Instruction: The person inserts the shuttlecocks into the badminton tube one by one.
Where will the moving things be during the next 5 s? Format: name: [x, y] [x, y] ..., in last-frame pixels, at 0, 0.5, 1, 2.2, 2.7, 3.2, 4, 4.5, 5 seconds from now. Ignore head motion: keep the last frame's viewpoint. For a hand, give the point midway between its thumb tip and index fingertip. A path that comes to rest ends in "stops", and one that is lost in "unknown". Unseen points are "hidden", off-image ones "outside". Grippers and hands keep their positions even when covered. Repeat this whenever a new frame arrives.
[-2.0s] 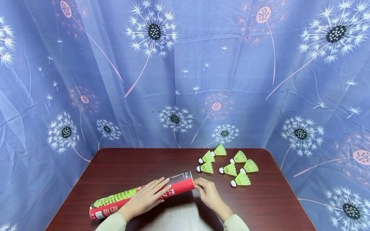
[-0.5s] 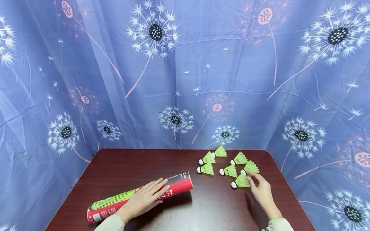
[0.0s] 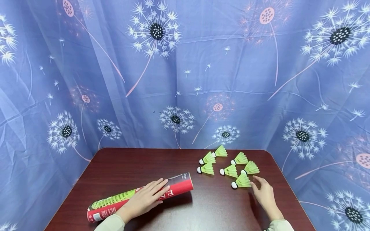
yellow-green shuttlecock: [242, 182] [241, 183] [242, 181] [227, 177] [217, 178] [208, 178] [198, 180] [196, 182] [195, 183]
right hand: [254, 179] [251, 184] [252, 184] [237, 181] [227, 182] [218, 181] [207, 183] [203, 186] [200, 188]

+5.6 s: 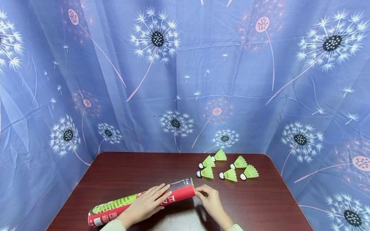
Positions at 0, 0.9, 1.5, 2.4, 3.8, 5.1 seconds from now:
yellow-green shuttlecock: [229, 175] [229, 175] [229, 175] [229, 175] [227, 179] [201, 183]
right hand: [196, 193] [208, 190] [226, 185] [240, 178] [237, 182] [211, 186]

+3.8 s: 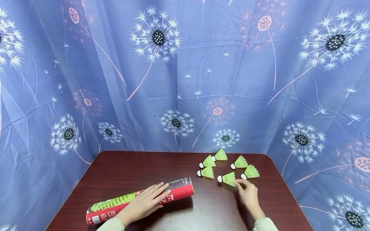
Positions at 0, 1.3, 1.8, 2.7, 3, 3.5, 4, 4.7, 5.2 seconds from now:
yellow-green shuttlecock: [228, 179] [202, 183] [197, 185] [195, 186] [194, 186] hidden hidden hidden hidden
right hand: [238, 182] [211, 186] [203, 188] [199, 190] [196, 191] [196, 193] [202, 187] [213, 175] [212, 177]

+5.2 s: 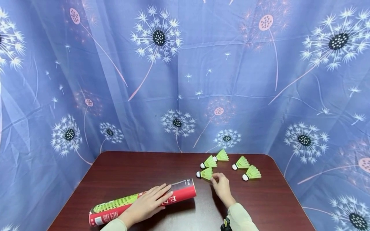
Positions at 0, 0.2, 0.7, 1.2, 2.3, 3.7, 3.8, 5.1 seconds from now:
yellow-green shuttlecock: [205, 174] [206, 174] [205, 176] [205, 176] [197, 183] [194, 184] [194, 184] hidden
right hand: [214, 178] [213, 179] [214, 179] [214, 179] [206, 188] [198, 190] [198, 190] [215, 183]

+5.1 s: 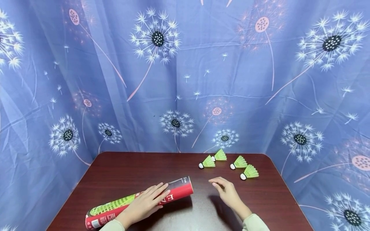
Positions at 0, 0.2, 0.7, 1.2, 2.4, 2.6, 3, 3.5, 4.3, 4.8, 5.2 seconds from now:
yellow-green shuttlecock: [250, 173] [250, 173] [250, 173] [250, 173] [248, 177] [247, 177] [240, 175] [229, 173] [210, 178] [202, 182] [198, 183]
right hand: [213, 182] [222, 178] [245, 171] [257, 170] [258, 179] [256, 179] [250, 178] [239, 176] [221, 181] [211, 185] [205, 187]

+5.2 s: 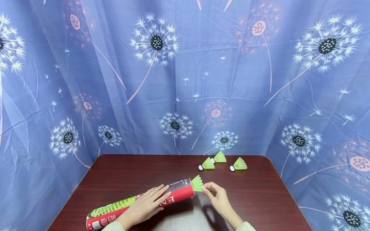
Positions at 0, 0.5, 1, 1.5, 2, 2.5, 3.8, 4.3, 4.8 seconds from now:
right hand: [204, 189] [201, 191] [200, 192] [196, 193] [196, 194] [206, 180] [214, 166] [213, 170] [214, 169]

